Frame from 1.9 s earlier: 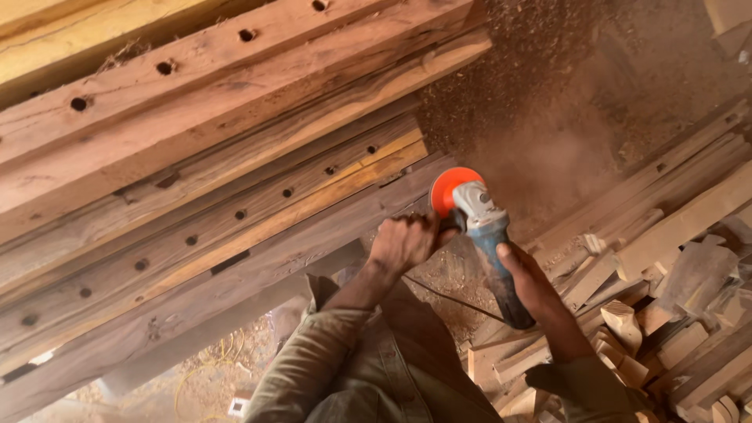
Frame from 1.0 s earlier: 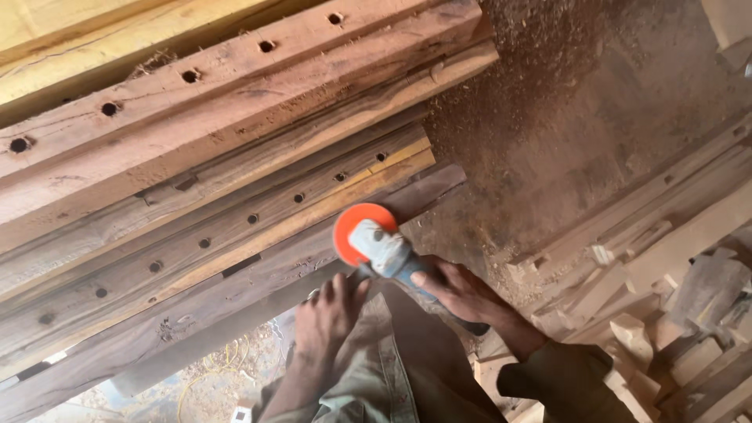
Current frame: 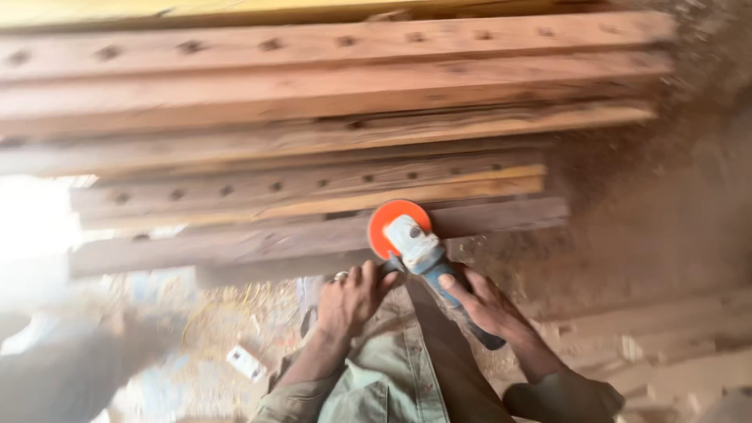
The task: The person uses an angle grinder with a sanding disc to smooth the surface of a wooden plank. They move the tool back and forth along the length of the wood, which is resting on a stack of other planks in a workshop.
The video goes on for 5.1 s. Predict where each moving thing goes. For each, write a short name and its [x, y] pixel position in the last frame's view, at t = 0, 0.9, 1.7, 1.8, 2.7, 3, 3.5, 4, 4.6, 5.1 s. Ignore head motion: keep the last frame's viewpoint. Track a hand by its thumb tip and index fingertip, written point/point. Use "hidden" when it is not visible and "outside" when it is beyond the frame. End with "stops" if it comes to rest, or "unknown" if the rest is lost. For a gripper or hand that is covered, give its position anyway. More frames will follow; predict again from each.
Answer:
angle grinder with orange disc: [423, 256] [130, 298] [307, 275] [328, 272] [158, 290] [138, 291] [342, 279] [437, 278] [524, 268] [604, 311]
left hand: [393, 278]/[368, 279] [119, 332]/[108, 355] [277, 302]/[259, 309] [296, 300]/[277, 306] [143, 323]/[124, 346] [122, 327]/[109, 347] [311, 306]/[290, 310] [404, 298]/[378, 296] [489, 276]/[460, 263] [513, 280]/[488, 254]
right hand: [447, 280]/[443, 275] [114, 317]/[164, 293] [320, 297]/[339, 293] [344, 294]/[362, 294] [147, 311]/[189, 290] [127, 312]/[174, 289] [356, 302]/[367, 288] [455, 301]/[453, 286] [541, 293]/[519, 294] [616, 333]/[587, 328]

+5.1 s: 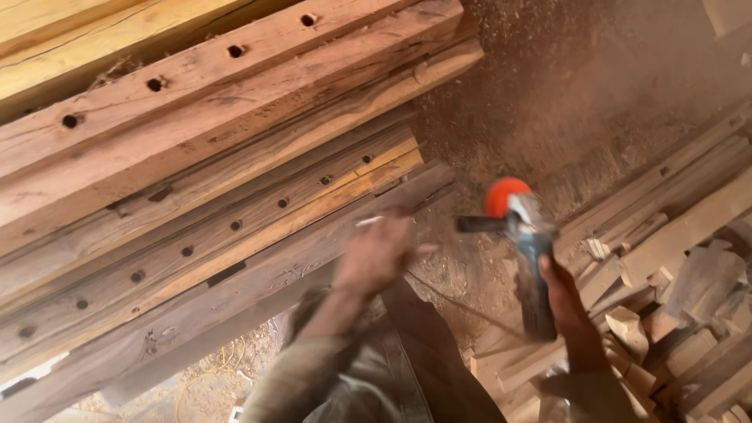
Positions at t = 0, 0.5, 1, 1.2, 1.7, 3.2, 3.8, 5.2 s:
angle grinder with orange disc: [531, 241] [512, 302] [497, 315] [496, 307] [505, 292] [516, 297] [266, 311] [101, 414]
plain dark brown plank: [235, 291] [228, 291] [225, 299] [218, 301] [223, 304] [213, 298] [211, 305] [211, 305]
left hand: [422, 255]/[398, 235] [259, 299]/[233, 270] [261, 325]/[241, 277] [254, 328]/[244, 289] [244, 334]/[255, 300] [252, 310]/[233, 288] [159, 396]/[158, 376] outside
right hand: [545, 260]/[524, 262] [522, 320]/[497, 326] [503, 328]/[478, 335] [499, 318]/[479, 323] [509, 305]/[485, 310] [511, 313]/[490, 319] [277, 357]/[288, 318] outside/[151, 393]

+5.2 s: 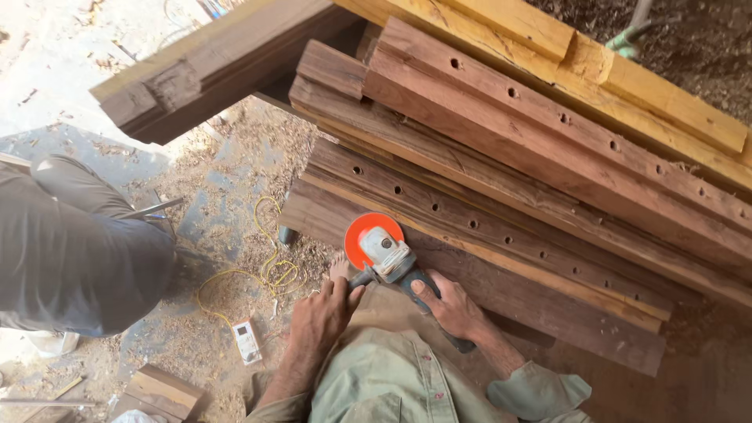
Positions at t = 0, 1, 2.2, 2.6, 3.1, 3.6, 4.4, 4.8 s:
angle grinder with orange disc: [397, 267] [378, 245] [554, 325] [614, 363] [657, 398] [615, 366] [359, 244] [359, 250]
left hand: [361, 292]/[338, 295] [338, 266]/[319, 267] [525, 325]/[505, 317] [583, 353]/[562, 340] [623, 374]/[598, 354] [588, 361]/[569, 338] [316, 266]/[295, 276] [321, 276]/[301, 286]
right hand: [417, 284]/[423, 287] [395, 264]/[400, 263] [569, 352]/[549, 357] [633, 391]/[599, 376] outside/[635, 414] [629, 397]/[605, 382] [381, 260]/[382, 259] [385, 269]/[389, 264]

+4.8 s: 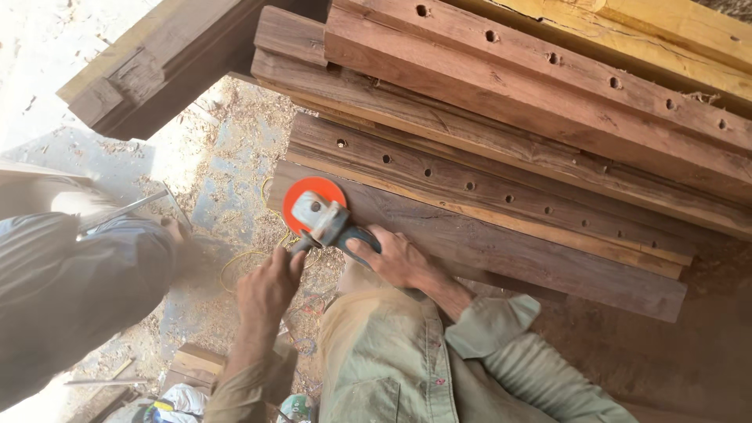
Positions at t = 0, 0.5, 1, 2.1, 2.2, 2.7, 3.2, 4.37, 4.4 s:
angle grinder with orange disc: [334, 228] [404, 256] [534, 305] [367, 241] [333, 232] [373, 244] [500, 300] [661, 353] [661, 356]
left hand: [302, 257]/[285, 269] [371, 273]/[352, 278] [505, 310]/[486, 301] [329, 264]/[310, 274] [296, 259]/[280, 270] [337, 268]/[316, 270] [461, 308]/[439, 304] [638, 336]/[616, 315] [639, 340]/[617, 318]
right hand: [352, 244]/[365, 239] [424, 272]/[441, 259] [556, 333]/[537, 320] [385, 260]/[394, 254] [348, 248]/[359, 244] [393, 263]/[402, 262] [523, 325]/[515, 316] [673, 379]/[635, 368] [671, 379]/[635, 367]

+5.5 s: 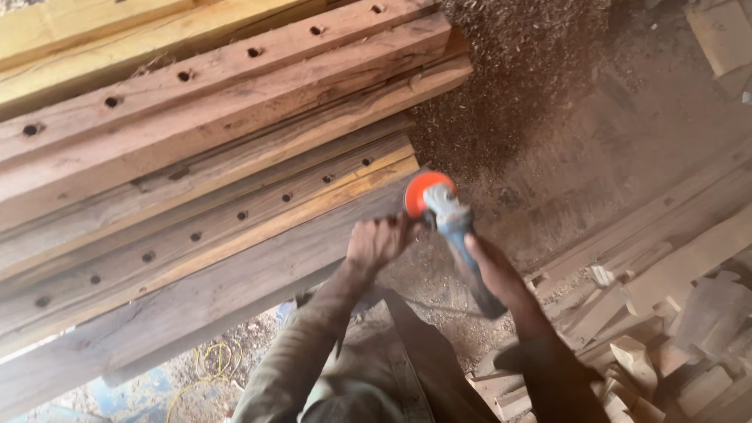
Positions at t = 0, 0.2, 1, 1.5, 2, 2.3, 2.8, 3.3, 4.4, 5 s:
angle grinder with orange disc: [455, 223] [431, 219] [139, 347] [121, 356] [167, 323] [201, 305] [297, 262] [423, 218] [194, 337] [294, 296]
left hand: [417, 228]/[395, 227] [396, 228]/[376, 227] [129, 392]/[128, 415] [107, 401]/[108, 420] [146, 367]/[140, 381] [176, 344]/[170, 358] [266, 293]/[253, 301] [385, 227]/[366, 229] [179, 381]/[179, 399] [269, 331]/[255, 341]
right hand: [471, 239]/[459, 250] [448, 233]/[437, 245] [129, 365]/[175, 338] [114, 372]/[169, 348] [175, 335]/[221, 323] [210, 317]/[252, 306] [315, 277]/[329, 280] [438, 233]/[429, 246] [192, 348]/[224, 322] [305, 311]/[321, 294]

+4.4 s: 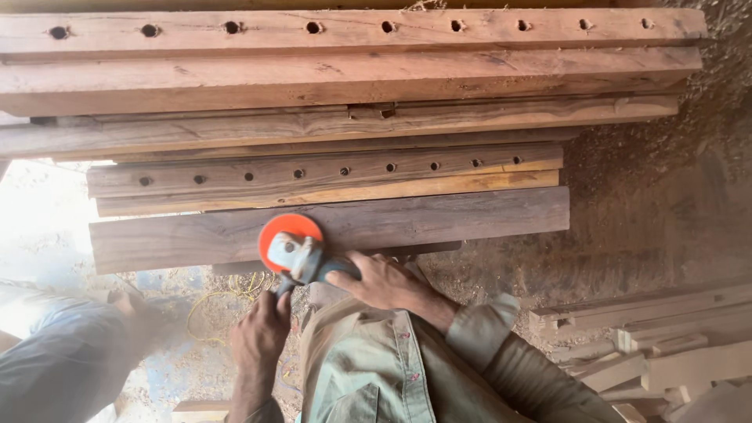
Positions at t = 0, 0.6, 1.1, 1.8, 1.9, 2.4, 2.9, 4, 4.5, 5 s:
angle grinder with orange disc: [315, 264] [420, 266] [507, 275] [560, 241] [535, 250] [345, 280] [463, 282] [340, 241] [154, 271] [145, 275]
left hand: [284, 296]/[274, 312] [387, 288]/[367, 291] [473, 285]/[451, 268] [525, 237]/[502, 224] [500, 250]/[484, 231] [320, 310]/[307, 322] [430, 300]/[408, 295] [310, 265]/[293, 269] [148, 312]/[142, 330] [129, 319]/[123, 334]
right hand: [333, 276]/[345, 262] [441, 286]/[440, 274] [528, 298]/[512, 286] [579, 260]/[550, 266] [550, 268]/[525, 278] [375, 294]/[377, 275] [487, 305]/[478, 291] [363, 257]/[385, 251] [142, 284]/[186, 256] [147, 300]/[186, 252]

